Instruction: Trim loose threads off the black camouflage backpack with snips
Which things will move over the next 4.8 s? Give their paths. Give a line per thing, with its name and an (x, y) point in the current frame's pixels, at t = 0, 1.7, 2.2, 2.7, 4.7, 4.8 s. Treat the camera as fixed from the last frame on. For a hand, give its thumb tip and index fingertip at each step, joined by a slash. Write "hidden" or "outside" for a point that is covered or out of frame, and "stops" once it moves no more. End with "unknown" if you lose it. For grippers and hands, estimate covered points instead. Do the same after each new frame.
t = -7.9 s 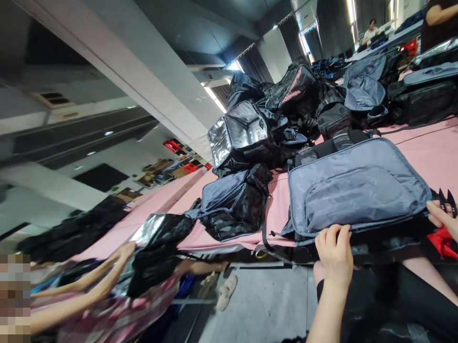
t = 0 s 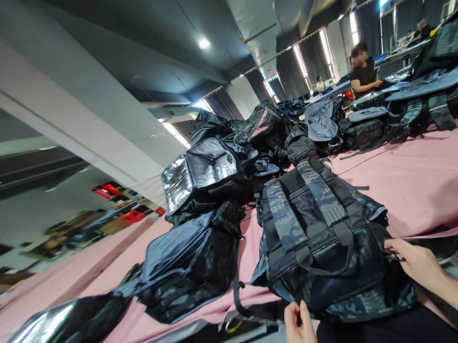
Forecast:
black camouflage backpack: (326, 238) (325, 238) (323, 236) (320, 229) (316, 221) (315, 222)
red-handled thread snips: (396, 255) (376, 234) (383, 249) (393, 269) (356, 284) (353, 287)
left hand: (300, 302)/(301, 313) (283, 279)/(277, 265) (264, 342)/outside (325, 307)/(331, 296) (334, 316)/(329, 310) (334, 315)/(333, 303)
right hand: (404, 259)/(385, 248) (365, 235)/(366, 236) unknown

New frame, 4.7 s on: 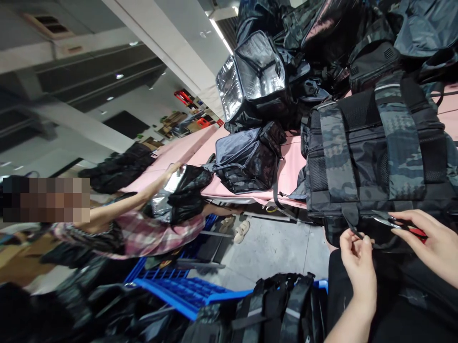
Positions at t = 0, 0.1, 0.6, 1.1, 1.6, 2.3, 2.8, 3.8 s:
red-handled thread snips: (401, 226) (397, 227) (388, 230) (417, 227) outside (442, 254) (450, 257) (440, 247)
left hand: (365, 237)/(358, 231) (366, 236)/(364, 228) (368, 233)/(372, 231) (360, 236)/(354, 227) (409, 242)/(414, 244) (408, 239)/(413, 242) (404, 244)/(405, 241) (399, 241)/(400, 235)
right hand: (395, 231)/(389, 219) (394, 232)/(388, 220) (388, 232)/(381, 228) (410, 229)/(405, 220) (446, 259)/(442, 243) (430, 254)/(423, 245) (434, 251)/(424, 242) (431, 248)/(425, 237)

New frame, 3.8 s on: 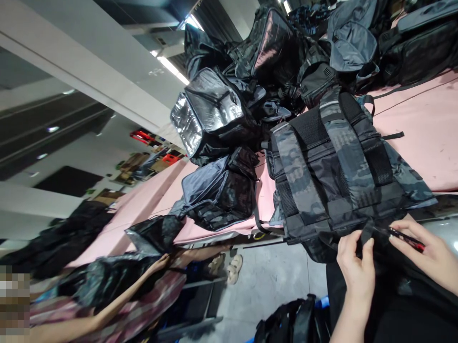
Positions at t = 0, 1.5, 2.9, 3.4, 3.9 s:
black camouflage backpack: (336, 171) (332, 175) (317, 173) (339, 146) (365, 171)
red-handled thread snips: (401, 236) hidden hidden hidden (418, 254)
left hand: (367, 241)/(367, 235) (328, 222)/(337, 216) (363, 221)/(343, 199) unknown

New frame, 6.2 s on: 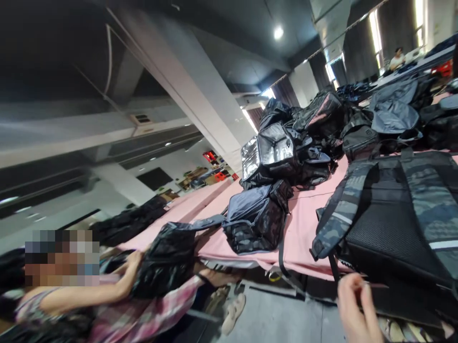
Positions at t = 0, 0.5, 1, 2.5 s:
black camouflage backpack: (397, 219) (414, 225) (418, 234) (375, 229)
left hand: (367, 280)/(362, 271) (367, 261)/(372, 266) (404, 314)/(406, 313) (416, 307)/(426, 341)

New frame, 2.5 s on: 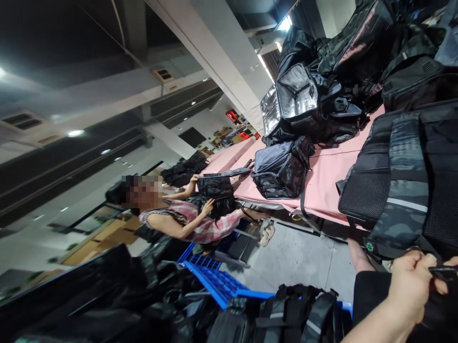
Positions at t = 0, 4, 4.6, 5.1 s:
black camouflage backpack: (408, 181) (417, 187) (418, 187) (424, 187)
left hand: (437, 250)/(436, 274) (401, 287)/(402, 283) (388, 280)/(389, 285) (405, 294)/(407, 297)

